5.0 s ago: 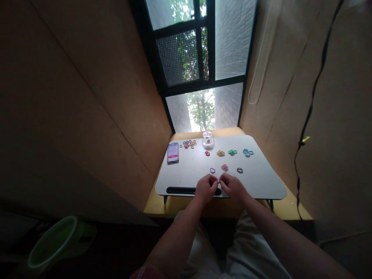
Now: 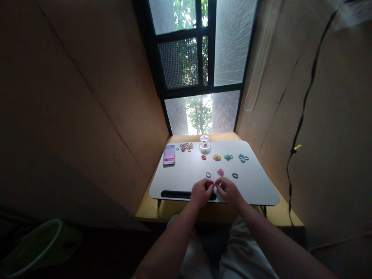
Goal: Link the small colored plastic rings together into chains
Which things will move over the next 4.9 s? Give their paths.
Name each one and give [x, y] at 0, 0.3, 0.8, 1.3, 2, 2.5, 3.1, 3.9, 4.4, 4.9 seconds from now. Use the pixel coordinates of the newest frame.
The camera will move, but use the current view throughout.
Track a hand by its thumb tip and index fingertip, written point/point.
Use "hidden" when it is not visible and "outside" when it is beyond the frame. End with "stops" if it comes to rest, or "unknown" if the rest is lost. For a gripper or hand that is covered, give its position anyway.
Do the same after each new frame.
left hand: [213, 185]/[214, 184] [213, 185]/[215, 183] [212, 185]/[214, 185] [212, 185]/[213, 185] [213, 185]/[214, 186] [213, 185]/[213, 185] [209, 179]/[208, 180] [208, 179]/[208, 180] [213, 184]/[213, 185] [213, 186]/[211, 188]

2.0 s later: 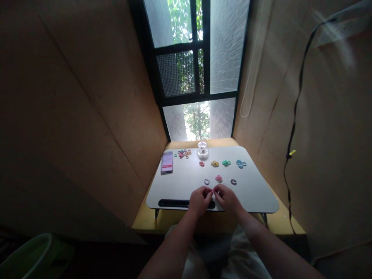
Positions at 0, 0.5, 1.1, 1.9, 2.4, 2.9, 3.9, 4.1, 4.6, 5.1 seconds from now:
left hand: [212, 192]/[213, 193] [212, 192]/[212, 193] [207, 186]/[207, 187] [207, 186]/[206, 187] [211, 192]/[211, 193] stops

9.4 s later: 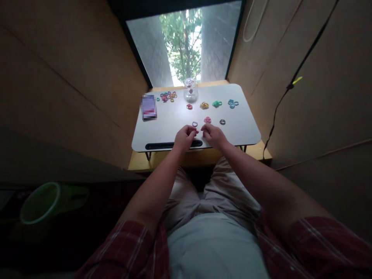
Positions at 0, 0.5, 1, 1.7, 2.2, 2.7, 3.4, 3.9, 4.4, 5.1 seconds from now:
orange plastic ring: [172, 100] [172, 100] [172, 100] [172, 100] [172, 100] [173, 100] [191, 122] [198, 128] stops
left hand: [195, 132]/[196, 130] [195, 131]/[196, 130] [197, 131]/[196, 131] [178, 122]/[179, 124] [178, 109]/[172, 105] [176, 102]/[176, 101] [190, 122]/[192, 121] [199, 128]/[200, 127] stops

